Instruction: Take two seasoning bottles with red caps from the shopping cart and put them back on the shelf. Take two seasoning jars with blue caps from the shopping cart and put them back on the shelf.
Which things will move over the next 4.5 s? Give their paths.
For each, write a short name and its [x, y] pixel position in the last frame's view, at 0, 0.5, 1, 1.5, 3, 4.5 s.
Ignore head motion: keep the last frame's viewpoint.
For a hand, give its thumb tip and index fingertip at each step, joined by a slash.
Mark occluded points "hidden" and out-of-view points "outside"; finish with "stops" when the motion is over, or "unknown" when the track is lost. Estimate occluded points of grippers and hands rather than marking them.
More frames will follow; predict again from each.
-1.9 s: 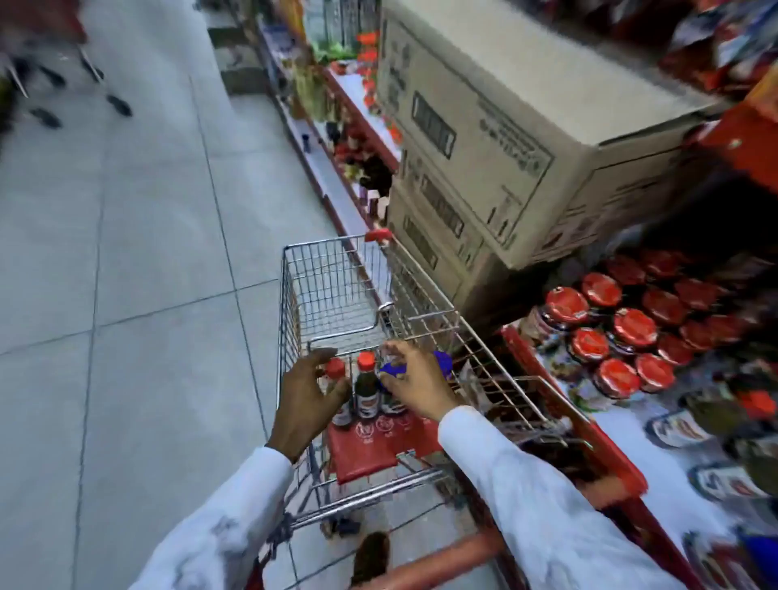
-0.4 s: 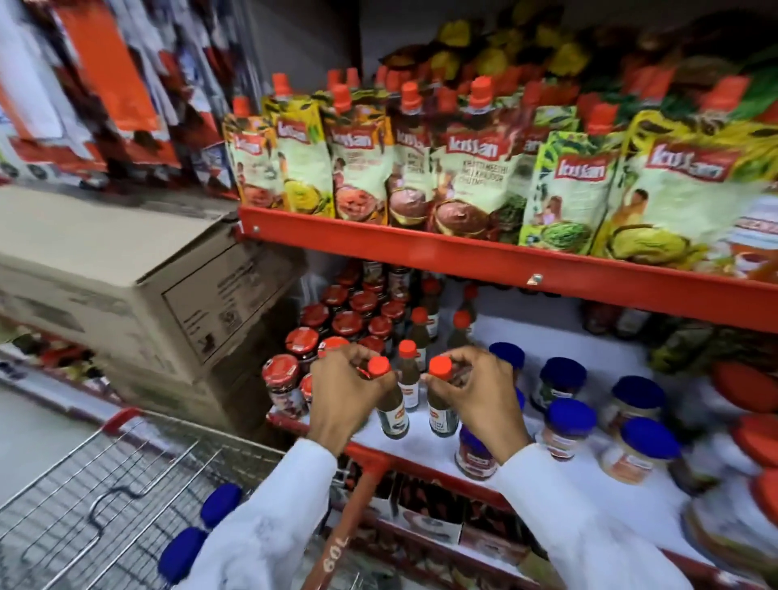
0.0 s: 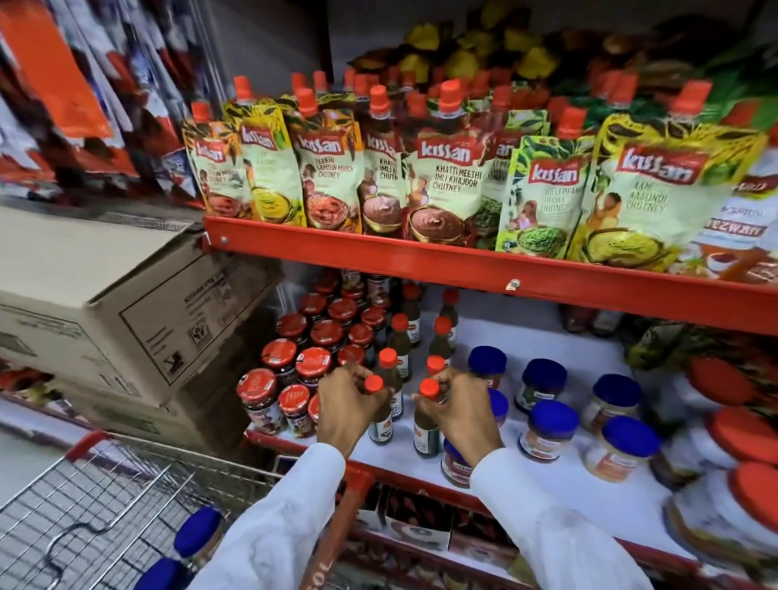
blue-capped jar of dark seasoning: [162, 580] [162, 580] [169, 584] outside [485, 467] [559, 470]
blue-capped jar of tan seasoning: [201, 539] [201, 539] [201, 539] [199, 544] [592, 477] [621, 484]
left hand: [392, 392]/[376, 387] [378, 383]/[358, 377] [179, 545]/[168, 540] outside [515, 498]/[501, 462] [408, 438]/[399, 414]
right hand: [420, 399]/[428, 396] [413, 409]/[421, 382] [280, 476]/[261, 454] [207, 557]/[204, 505] [601, 512]/[606, 455] [483, 440]/[485, 396]

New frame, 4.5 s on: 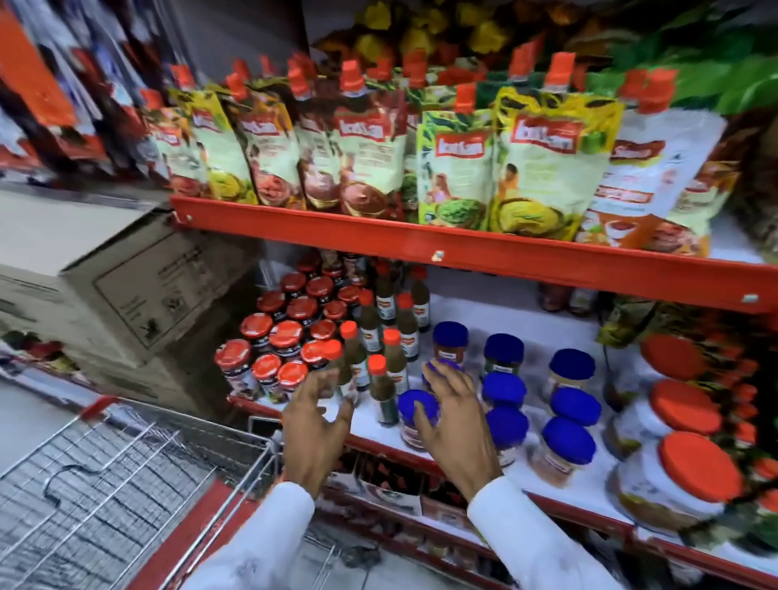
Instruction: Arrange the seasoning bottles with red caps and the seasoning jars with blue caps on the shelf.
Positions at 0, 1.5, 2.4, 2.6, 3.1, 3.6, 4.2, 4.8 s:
left hand: [350, 399]/[342, 376] [349, 390]/[343, 372] [341, 384]/[344, 371] [341, 384]/[345, 369] [338, 383]/[341, 369] [346, 373]/[345, 344] [492, 443]/[489, 425] [476, 439]/[488, 417]
right hand: [419, 402]/[426, 363] [372, 388]/[377, 373] [373, 389]/[375, 375] [373, 389]/[375, 376] [369, 388]/[373, 374] [424, 413]/[439, 385] [522, 444]/[515, 406] [507, 453]/[508, 426]

